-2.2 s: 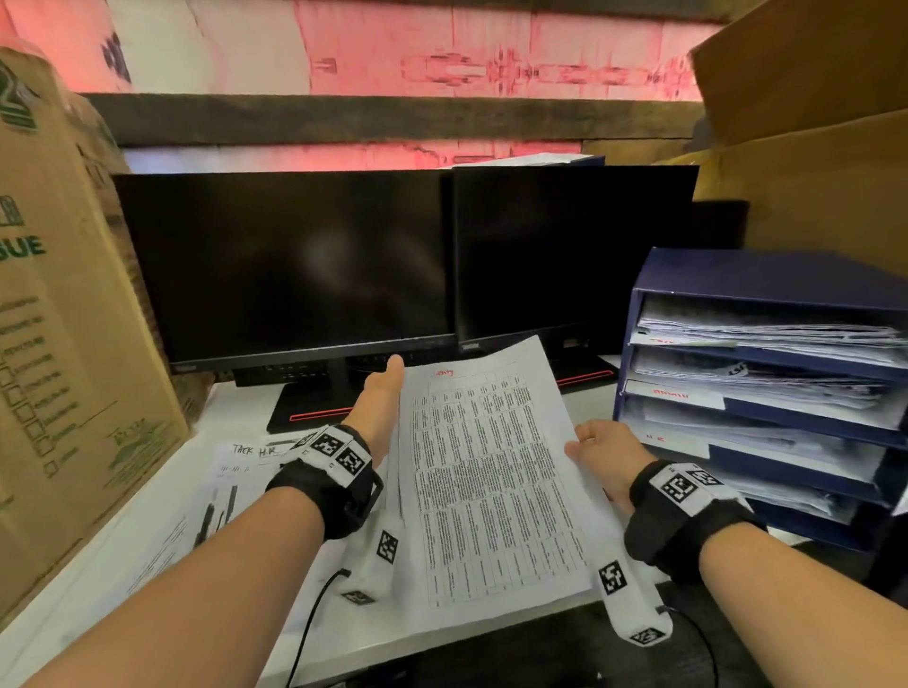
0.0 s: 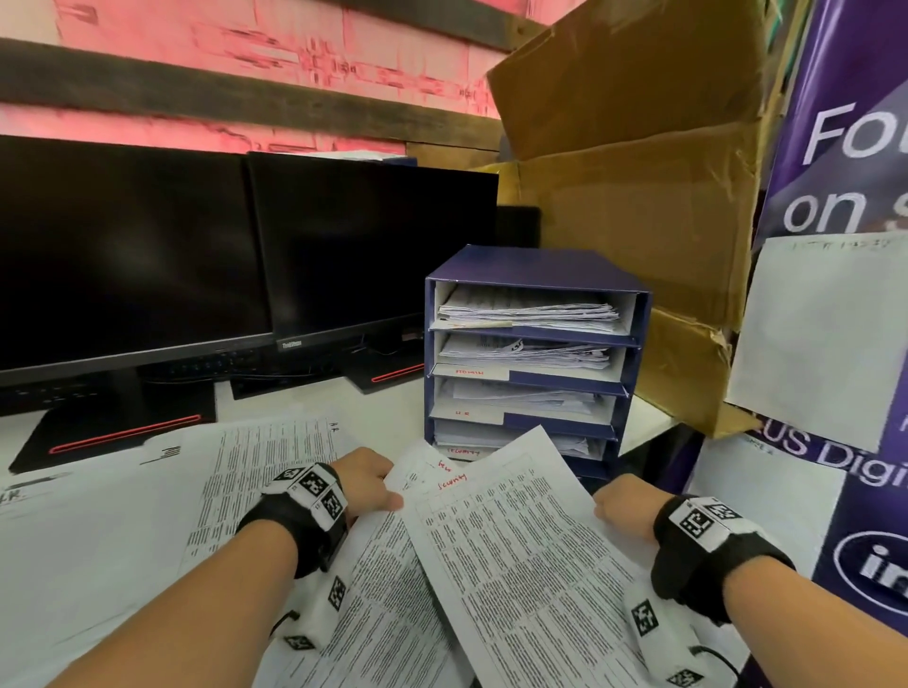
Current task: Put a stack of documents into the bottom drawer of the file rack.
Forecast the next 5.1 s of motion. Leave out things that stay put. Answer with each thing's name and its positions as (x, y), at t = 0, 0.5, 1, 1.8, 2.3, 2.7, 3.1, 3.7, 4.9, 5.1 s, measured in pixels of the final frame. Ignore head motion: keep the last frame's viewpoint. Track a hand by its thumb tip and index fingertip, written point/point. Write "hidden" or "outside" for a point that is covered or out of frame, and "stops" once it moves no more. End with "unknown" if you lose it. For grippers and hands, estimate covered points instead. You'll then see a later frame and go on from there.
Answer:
printed document stack with red heading: (532, 582) (522, 585) (533, 504) (500, 460) (526, 458) (515, 456) (515, 498) (525, 526) (513, 437) hidden
printed document stack with red heading: (386, 593) (389, 596) (417, 562) (452, 563) (435, 550) (435, 558) (409, 599) (416, 606) (443, 557) (454, 548)
left hand: (400, 495)/(395, 491) (395, 492)/(383, 489) (395, 462)/(393, 442) (399, 465)/(418, 455) (381, 475)/(385, 471) (373, 480)/(384, 475) (376, 483)/(396, 481) (438, 491)/(432, 483) (407, 482)/(415, 475) (414, 463)/(423, 461)
right hand: (604, 509)/(602, 511) (590, 503)/(585, 507) (616, 459)/(610, 458) (579, 475)/(570, 477) (593, 476)/(596, 478) (589, 478)/(595, 488) (607, 538)/(600, 548) (630, 563)/(615, 572) (534, 455)/(530, 464) (554, 460)/(541, 482)

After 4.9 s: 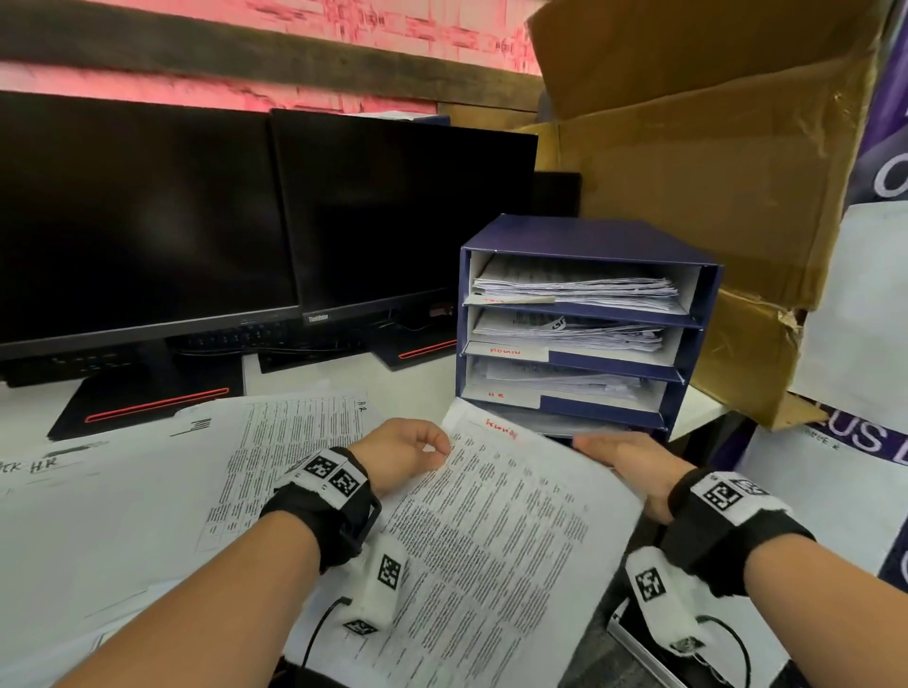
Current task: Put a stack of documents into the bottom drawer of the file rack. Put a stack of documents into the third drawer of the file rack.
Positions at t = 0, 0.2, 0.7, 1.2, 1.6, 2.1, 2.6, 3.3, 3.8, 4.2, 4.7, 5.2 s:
printed document stack with red heading: (475, 546) (487, 537) (548, 506) (559, 454) (548, 422) (548, 422) hidden hidden hidden hidden hidden hidden
printed table documents marked H.R.: (277, 454) (277, 454) (277, 454) (277, 454) (277, 454) (277, 454) (232, 448) (218, 439) (212, 423) (142, 412) (154, 381) (346, 464)
printed document stack with red heading: hidden hidden hidden hidden hidden (408, 483) (381, 509) (406, 449) (401, 395) (369, 378) (397, 413) (535, 536)
left hand: (438, 466)/(446, 460) (444, 446)/(455, 444) (484, 455)/(481, 457) (494, 449)/(481, 453) (487, 430)/(479, 427) (340, 438)/(337, 444) (298, 503)/(294, 475) (245, 471)/(193, 443) (143, 437)/(155, 438) (43, 454)/(64, 441) (70, 442)/(83, 431) (265, 429)/(273, 437)
right hand: (574, 443)/(568, 452) (597, 449)/(581, 472) (631, 458)/(629, 464) (618, 431)/(642, 441) (614, 449)/(603, 439) (482, 453)/(481, 438) (370, 468)/(397, 456) (417, 447)/(414, 434) (435, 408)/(425, 395) (438, 396)/(430, 383) (463, 416)/(444, 406) (569, 474)/(560, 487)

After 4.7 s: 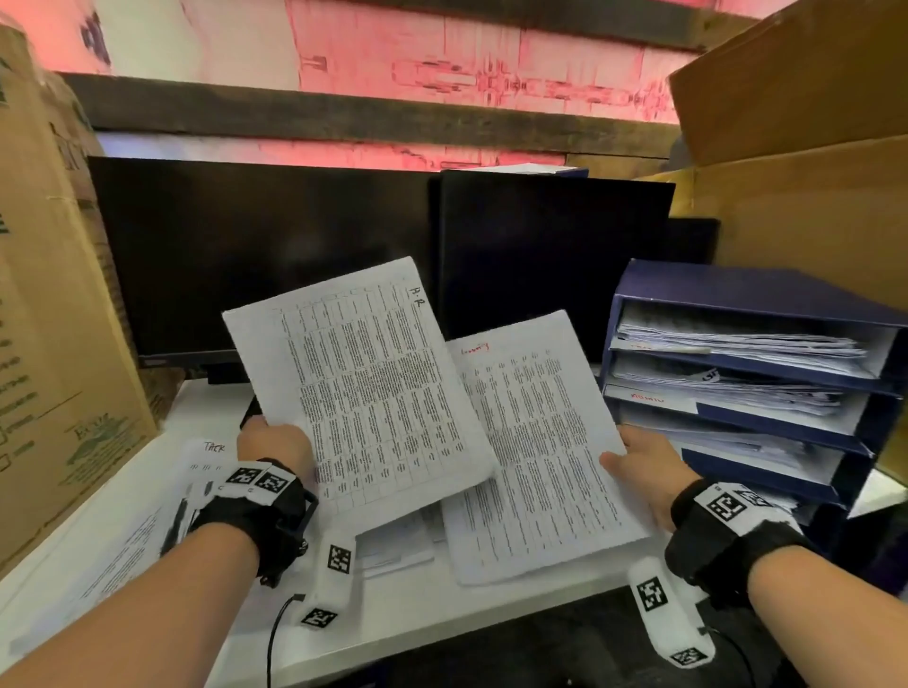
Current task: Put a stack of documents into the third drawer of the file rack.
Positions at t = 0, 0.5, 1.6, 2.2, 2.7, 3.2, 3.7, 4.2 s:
printed table documents marked H.R.: (366, 394) (522, 486) (633, 550) (604, 547) (604, 562) (597, 564) (575, 558) (582, 569)
printed document stack with red heading: (536, 447) (679, 599) outside (809, 671) (786, 680) (792, 674) (776, 662) (779, 629)
left hand: (277, 435)/(282, 427) (415, 445)/(418, 453) (509, 474)/(513, 488) (491, 478)/(487, 482) (498, 493)/(505, 502) (488, 488)/(496, 499) (471, 478)/(480, 492) (489, 476)/(493, 490)
right hand: (603, 459)/(584, 445) (722, 538)/(709, 550) (873, 631)/(884, 670) (891, 635)/(890, 651) (889, 638)/(872, 647) (846, 584)/(852, 618) (871, 596)/(868, 626) (852, 549)/(852, 577)

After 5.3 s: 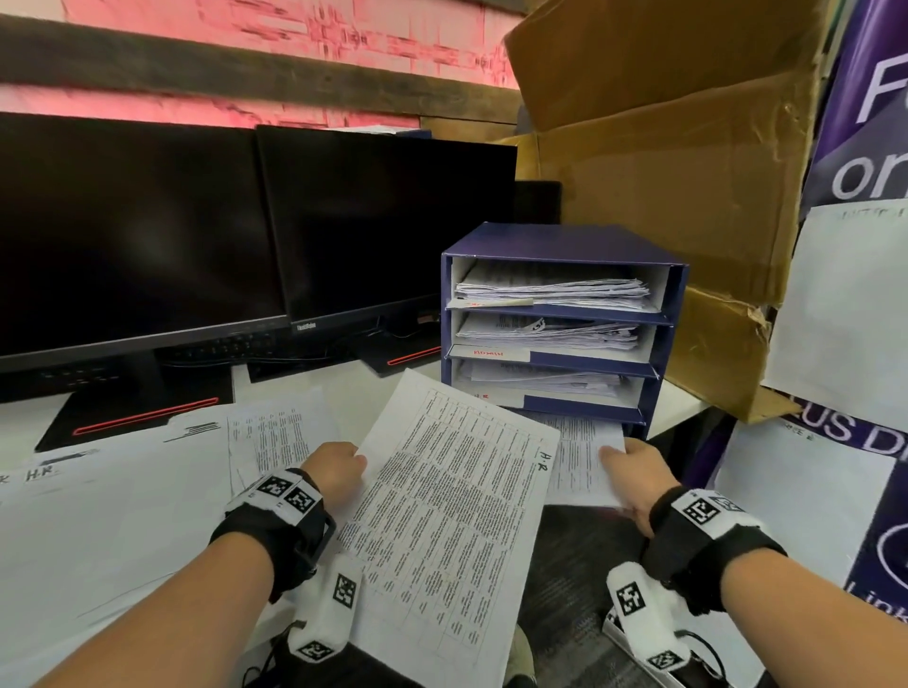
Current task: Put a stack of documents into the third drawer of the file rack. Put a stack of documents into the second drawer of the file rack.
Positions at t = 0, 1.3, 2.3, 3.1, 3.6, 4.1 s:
printed table documents marked H.R.: (440, 518) (523, 455) (537, 379) stops
printed document stack with red heading: (582, 457) hidden (528, 429) (475, 416) (513, 425) hidden
mostly blank documents marked H.R.: (121, 525) (121, 525) (121, 525) (121, 525) (121, 525) (164, 492)
left hand: (350, 449)/(350, 453) (426, 399)/(428, 398) (470, 408)/(463, 390) (373, 425)/(382, 429) (106, 505)/(94, 511) (157, 534)/(150, 504)
right hand: (602, 453)/(592, 458) (611, 433)/(583, 479) (571, 448)/(565, 435) (482, 446)/(481, 433) (298, 491)/(287, 471) (327, 486)/(316, 471)

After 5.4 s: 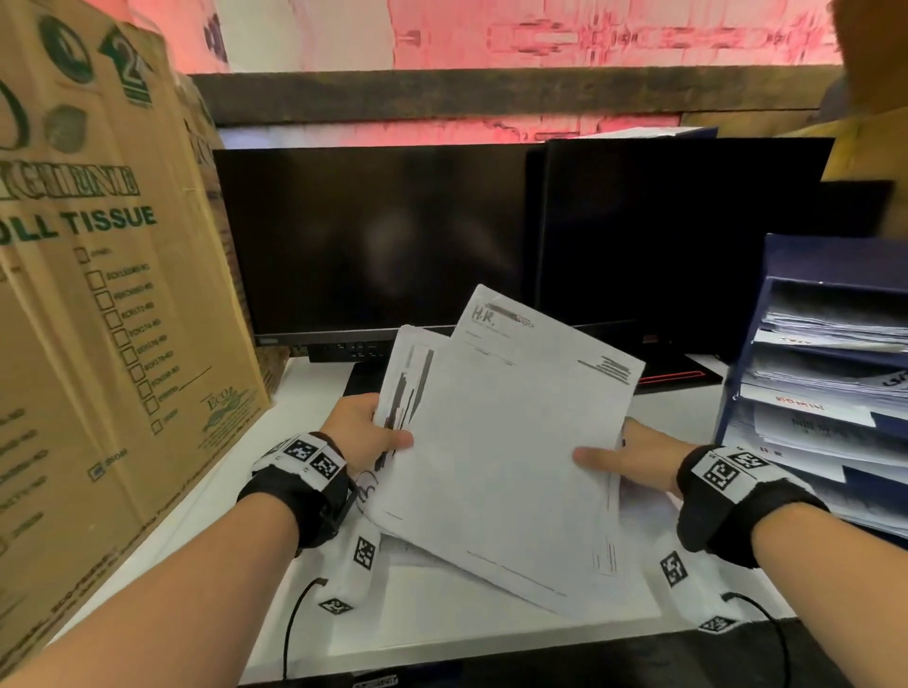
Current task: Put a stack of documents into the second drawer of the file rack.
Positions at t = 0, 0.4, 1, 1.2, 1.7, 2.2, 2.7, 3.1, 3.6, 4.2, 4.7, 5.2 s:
mostly blank documents marked H.R.: (511, 447) (513, 433) (526, 449) (550, 452) (564, 486) (572, 534) (613, 513) (671, 602) outside outside (842, 673) (837, 654)
form documents marked ADMIN: (402, 397) (395, 413) (402, 424) (411, 427) (415, 454) (457, 412) (571, 343) (559, 423) (721, 647) (732, 647) (739, 631) (747, 642)
left hand: (411, 439)/(410, 422) (395, 406)/(407, 411) (397, 397)/(390, 417) (383, 397)/(379, 416) (390, 395)/(400, 404) (438, 388)/(447, 406) (495, 427)/(508, 417) (555, 473)/(568, 466) (671, 545)/(667, 542) (710, 550)/(709, 537) (707, 541)/(696, 507) (708, 497)/(720, 537)
right hand: (569, 453)/(571, 435) (612, 393)/(600, 398) (616, 385)/(608, 382) (639, 378)/(631, 388) (624, 377)/(623, 392) (606, 399)/(593, 398) (701, 412)/(683, 406) (762, 495)/(745, 485) outside outside outside outside

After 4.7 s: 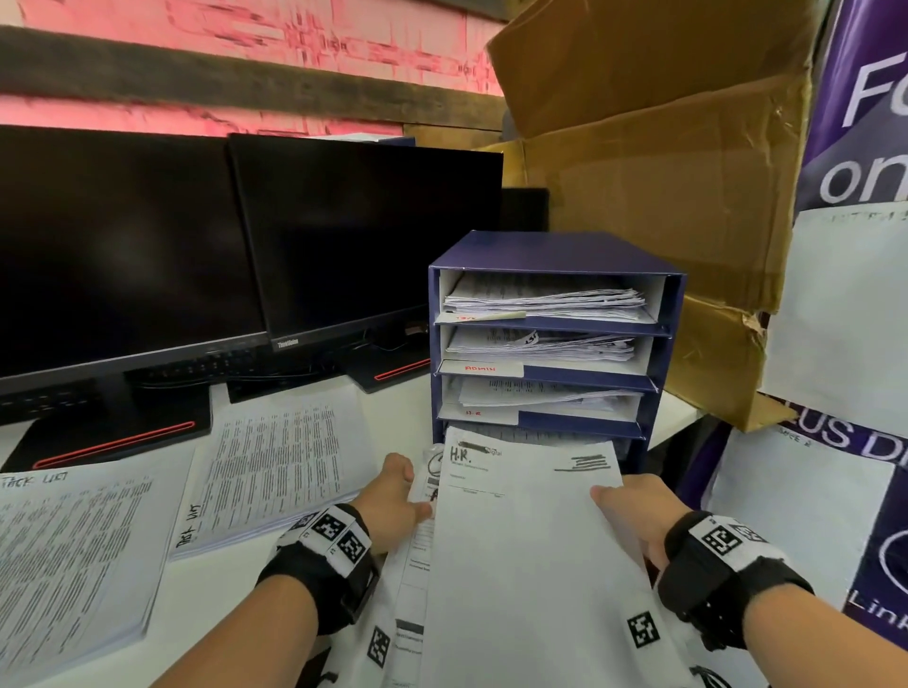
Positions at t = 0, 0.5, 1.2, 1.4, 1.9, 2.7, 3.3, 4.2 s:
mostly blank documents marked H.R.: (532, 575) (519, 563) (539, 508) (540, 487) (545, 453) (523, 394) (539, 397) (539, 397)
form documents marked ADMIN: (411, 589) (404, 599) (489, 664) (510, 644) (513, 602) (487, 561) (512, 595) (544, 568)
left hand: (430, 507)/(417, 479) (423, 468)/(431, 501) (455, 434)/(453, 457) (473, 437)/(462, 460) (481, 442)/(457, 459) (420, 464)/(436, 460) (415, 505)/(449, 491) (451, 517)/(455, 504)
right hand: (596, 498)/(596, 506) (581, 474)/(574, 467) (604, 452)/(596, 457) (619, 434)/(608, 433) (632, 455)/(640, 473) (597, 404)/(590, 396) (582, 527)/(564, 520) (628, 502)/(624, 501)

